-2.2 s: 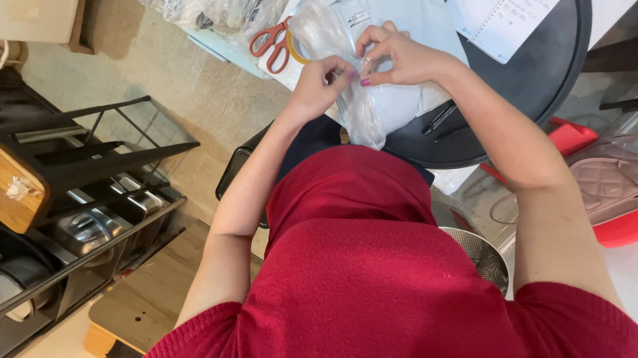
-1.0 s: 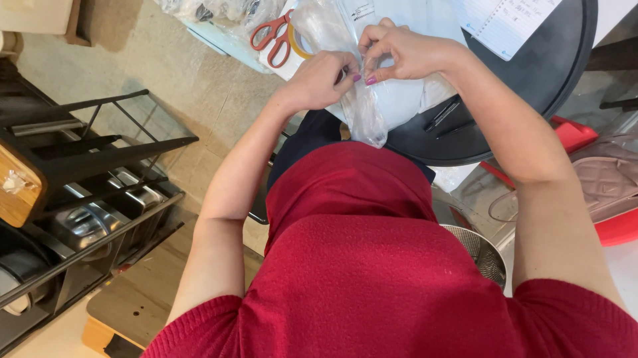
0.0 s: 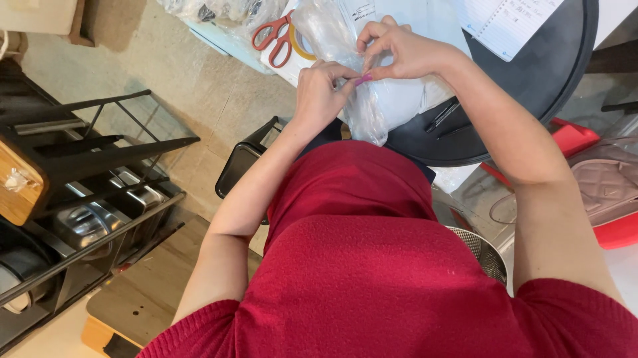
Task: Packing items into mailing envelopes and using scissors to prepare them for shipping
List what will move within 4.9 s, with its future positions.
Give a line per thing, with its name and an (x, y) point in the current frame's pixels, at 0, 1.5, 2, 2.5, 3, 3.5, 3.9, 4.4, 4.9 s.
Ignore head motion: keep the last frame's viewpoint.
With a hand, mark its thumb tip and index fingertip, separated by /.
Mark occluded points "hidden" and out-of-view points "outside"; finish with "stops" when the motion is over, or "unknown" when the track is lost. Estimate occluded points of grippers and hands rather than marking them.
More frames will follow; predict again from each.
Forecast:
left hand: (358, 79)/(361, 78) (338, 82)/(347, 80) (364, 75)/(362, 77) (356, 70)/(356, 73) (352, 67)/(349, 59) (361, 68)/(359, 65) (353, 66)/(354, 69) (352, 58)/(355, 60) (359, 58)/(358, 65)
right hand: (364, 81)/(366, 78) (371, 90)/(369, 84) (369, 90)/(369, 85) (372, 88)/(369, 84) (367, 68)/(368, 69) (365, 70)/(366, 71) (363, 72)/(368, 72) (364, 67)/(369, 67) (375, 63)/(371, 52)

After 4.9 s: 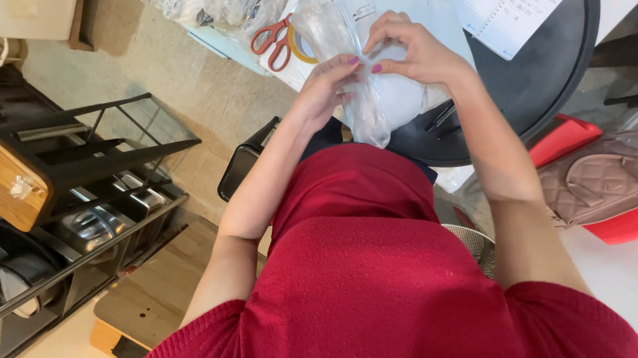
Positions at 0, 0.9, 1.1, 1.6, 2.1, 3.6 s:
clear plastic pack of white mailing envelopes: (391, 54) (390, 49) (384, 44) (385, 42) (386, 52) (408, 35)
left hand: (357, 61)/(356, 68) (365, 78)/(366, 77) (363, 65)/(359, 79) (376, 86)/(387, 75) (364, 92)/(395, 67) (389, 57)/(381, 41)
right hand: (373, 65)/(369, 54) (370, 89)/(375, 89) (366, 84)/(366, 86) (385, 95)/(378, 89) (398, 85)/(394, 92) (428, 52)/(454, 67)

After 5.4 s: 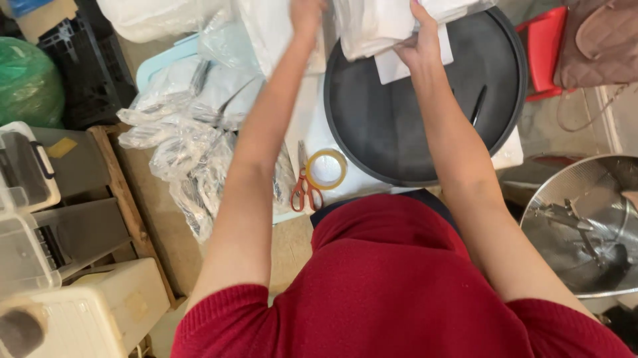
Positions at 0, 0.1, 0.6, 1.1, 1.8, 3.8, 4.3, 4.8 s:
clear plastic bag of white mailing envelopes: hidden hidden hidden hidden hidden (246, 226) (335, 170) (382, 141)
left hand: outside/(324, 1) (323, 6)/(328, 8) (344, 30)/(331, 25) (387, 105)/(355, 96) (327, 159)/(336, 151) (113, 255)/(125, 250) unknown
right hand: (410, 3)/outside outside (399, 0)/(397, 0) (412, 135)/(393, 99) (382, 142)/(372, 155) (415, 161)/(415, 162) (478, 99)/(425, 102) (439, 127)/(434, 123)

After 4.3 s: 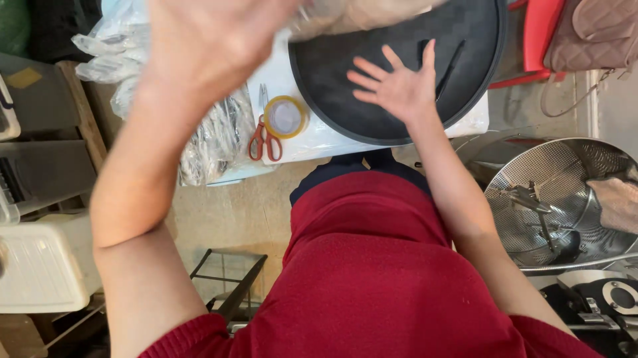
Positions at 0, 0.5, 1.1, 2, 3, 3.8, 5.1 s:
clear plastic bag of white mailing envelopes: (257, 89) (327, 78) (333, 90) (321, 96) (323, 100) (330, 121) (334, 96)
red-handled scissors: (263, 128) (263, 128) (263, 128) (263, 128) (238, 127) (393, 126) (366, 121)
right hand: (432, 44)/(383, 47) (398, 78)/(394, 75) (353, 142)/(361, 139) (346, 148)/(362, 135) (339, 149)/(341, 147) (370, 155)/(394, 146) (358, 141)/(378, 140)

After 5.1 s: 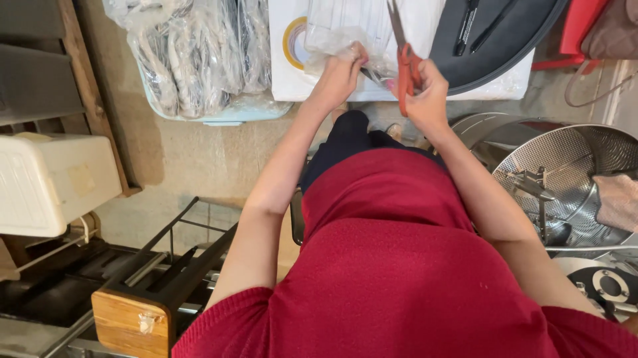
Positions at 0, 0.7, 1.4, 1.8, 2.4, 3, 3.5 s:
clear plastic bag of white mailing envelopes: (371, 25) (369, 8) (366, 7) (374, 13) (376, 11) (377, 10) (373, 14)
red-handled scissors: (405, 58) (362, 45) (407, 19) (420, 95) (412, 85) (413, 79) (471, 67)
left hand: (359, 59)/(364, 65) (365, 22)/(368, 36) (378, 36)/(376, 46) (381, 39)/(378, 29) (383, 42)/(381, 38) (383, 41)/(379, 39) (377, 39)/(379, 42)
right hand: (390, 80)/(413, 81) (383, 55)/(392, 51) (412, 53)/(426, 46) (417, 127)/(436, 108) (422, 105)/(438, 101) (430, 97)/(447, 83) (459, 87)/(488, 87)

